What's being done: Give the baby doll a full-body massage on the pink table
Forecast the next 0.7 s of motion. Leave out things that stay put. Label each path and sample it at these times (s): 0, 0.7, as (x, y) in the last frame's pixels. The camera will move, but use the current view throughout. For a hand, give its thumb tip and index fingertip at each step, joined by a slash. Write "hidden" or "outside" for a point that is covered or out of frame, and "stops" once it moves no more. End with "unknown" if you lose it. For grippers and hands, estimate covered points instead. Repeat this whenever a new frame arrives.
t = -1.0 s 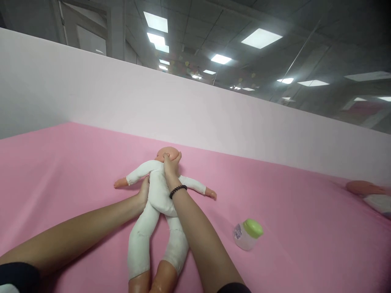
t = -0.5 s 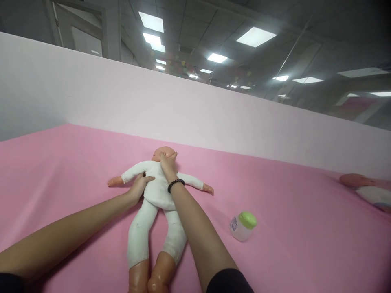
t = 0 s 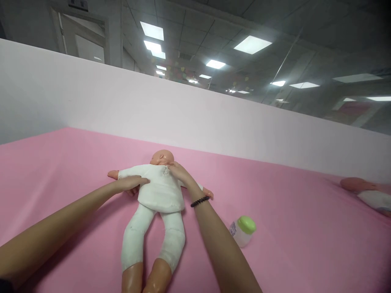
left hand: (151, 179)/(143, 189) (162, 169)/(165, 172)
right hand: (166, 165)/(167, 165) (168, 170)/(162, 171)

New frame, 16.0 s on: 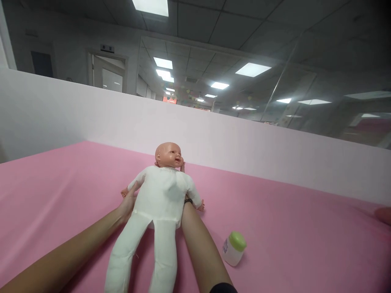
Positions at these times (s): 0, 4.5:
left hand: (142, 183)/(154, 188) (171, 163)/(171, 165)
right hand: (185, 161)/(160, 161) (179, 167)/(175, 168)

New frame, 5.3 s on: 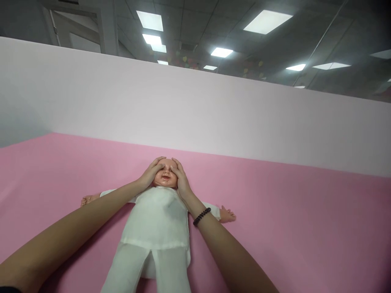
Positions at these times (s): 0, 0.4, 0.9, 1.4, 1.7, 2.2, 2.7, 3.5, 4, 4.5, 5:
left hand: (166, 165)/(166, 159) (168, 166)/(165, 160) (167, 166)/(166, 159) (168, 166)/(166, 159) (166, 166)/(166, 159) (166, 165)/(166, 158) (167, 165)/(165, 159) (166, 164)/(165, 159) (164, 186)/(165, 157) stops
right hand: (171, 166)/(172, 158) (169, 167)/(171, 159) (169, 168)/(171, 158) (170, 167)/(172, 159) (172, 167)/(172, 159) (172, 167)/(172, 159) (171, 166)/(173, 159) (172, 166)/(173, 158) (167, 188)/(175, 157) stops

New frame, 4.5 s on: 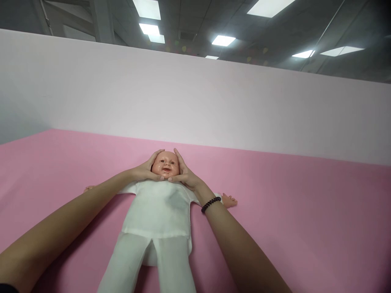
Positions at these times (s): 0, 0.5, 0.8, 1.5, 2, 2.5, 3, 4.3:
right hand: (168, 181)/(175, 149) (168, 180)/(176, 149) (168, 180)/(176, 149) (168, 180)/(177, 149) (167, 181)/(177, 149) (168, 180)/(176, 149) (168, 177)/(176, 149) (304, 219)/(304, 210)

